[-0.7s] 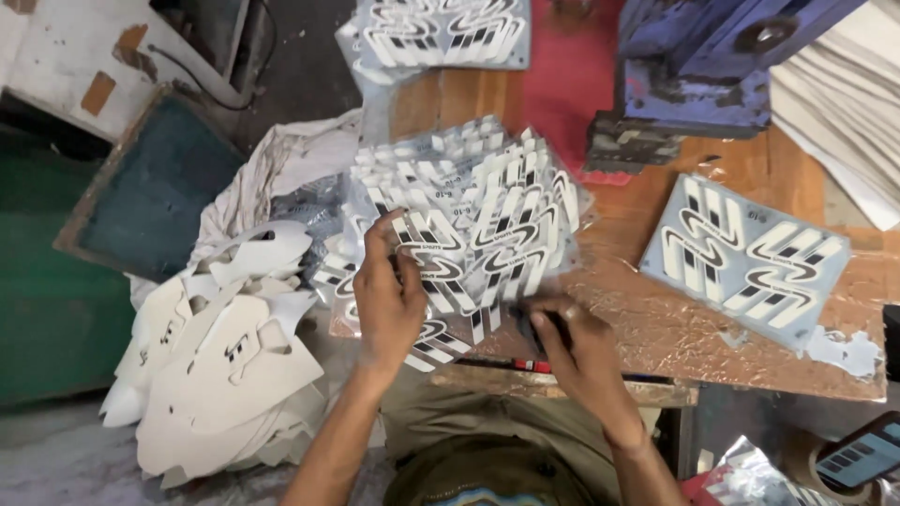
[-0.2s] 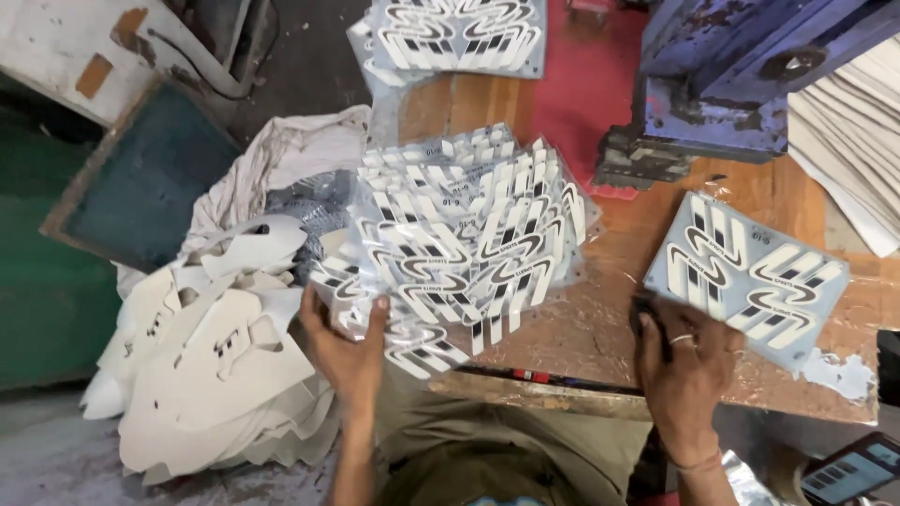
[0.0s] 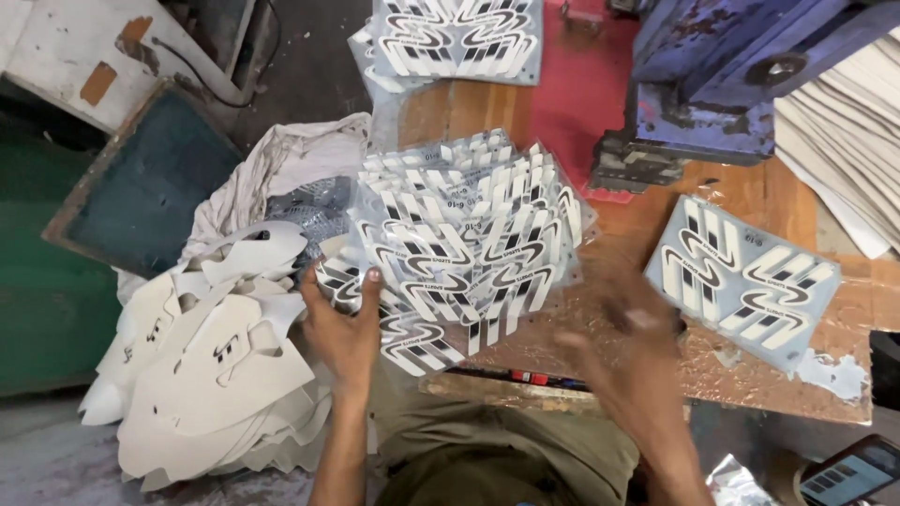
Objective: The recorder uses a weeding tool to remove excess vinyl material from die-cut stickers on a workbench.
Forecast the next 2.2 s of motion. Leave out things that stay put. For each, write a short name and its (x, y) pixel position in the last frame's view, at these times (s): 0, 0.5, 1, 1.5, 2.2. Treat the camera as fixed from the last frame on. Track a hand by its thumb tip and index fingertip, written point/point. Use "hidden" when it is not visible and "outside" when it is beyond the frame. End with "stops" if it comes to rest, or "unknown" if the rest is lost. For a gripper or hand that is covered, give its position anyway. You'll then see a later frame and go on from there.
loose pile of clear sticker sheets: (464, 242) (446, 236) (446, 239) (451, 223) (451, 223)
clear sheet with white and black stickers: hidden hidden (406, 298) (246, 330) (434, 256)
left hand: (379, 278)/(318, 261) (408, 219)/(310, 190) (412, 324)/(325, 283) (178, 348)/(183, 342) (400, 240)/(358, 211)
right hand: (569, 326)/(616, 275) (462, 254)/(549, 184) (466, 271)/(546, 203) (460, 281)/(540, 214) (468, 280)/(552, 201)

